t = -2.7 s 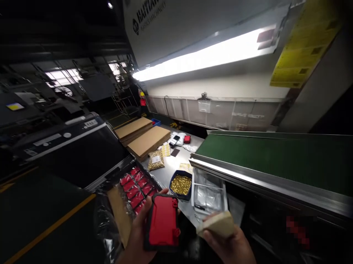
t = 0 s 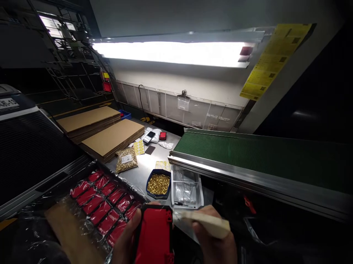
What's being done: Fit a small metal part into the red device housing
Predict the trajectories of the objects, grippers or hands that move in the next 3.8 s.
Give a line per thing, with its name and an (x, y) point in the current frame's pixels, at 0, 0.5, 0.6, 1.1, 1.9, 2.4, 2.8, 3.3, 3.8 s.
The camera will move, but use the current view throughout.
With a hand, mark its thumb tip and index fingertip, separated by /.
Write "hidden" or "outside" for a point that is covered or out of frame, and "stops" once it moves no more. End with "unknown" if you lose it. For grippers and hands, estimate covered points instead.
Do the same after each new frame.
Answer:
red and black device housing: (154, 236) (153, 235) (153, 235) (154, 230) (180, 238) (183, 222) (181, 226) (159, 223) hidden
beige half-round block: (208, 223) (195, 226) (195, 221) (194, 219) stops
left hand: (143, 207)/(156, 203) (149, 206)/(167, 213) (149, 205)/(167, 213) (145, 208)/(156, 208) (171, 214)/(191, 205) (176, 256)/(178, 193) (179, 263)/(175, 199) (160, 233)/(159, 198) unknown
right hand: (192, 221)/(191, 216) (195, 222)/(197, 224) (195, 219)/(200, 219) (197, 218)/(200, 217) (185, 250)/(180, 224) (197, 249)/(191, 205) (201, 237)/(191, 208) (192, 207)/(191, 207) (178, 215)/(177, 212)

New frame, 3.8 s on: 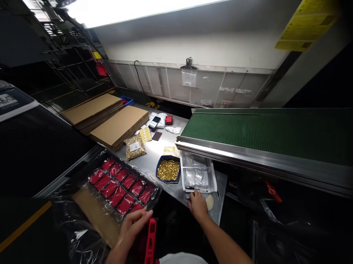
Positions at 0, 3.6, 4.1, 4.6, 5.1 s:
red and black device housing: hidden hidden hidden (150, 250) (152, 260)
small silver metal part: hidden (200, 217) (280, 165) (206, 195) (134, 244)
right hand: (190, 201)/(188, 197) (202, 220)/(204, 215) (278, 163)/(284, 164) (207, 195)/(210, 195) (147, 250)/(146, 240)

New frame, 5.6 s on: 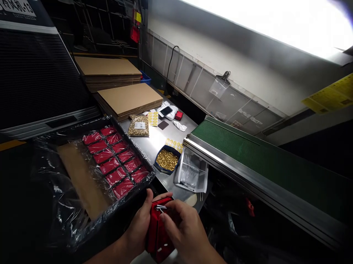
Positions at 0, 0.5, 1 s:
red and black device housing: (159, 231) (166, 236) (168, 241)
small silver metal part: (161, 208) (169, 207) (167, 210)
left hand: (152, 190)/(169, 194) (159, 189)/(177, 196) (163, 191)/(174, 211)
right hand: (164, 217)/(161, 212) (175, 216)/(171, 204) (174, 219)/(168, 207)

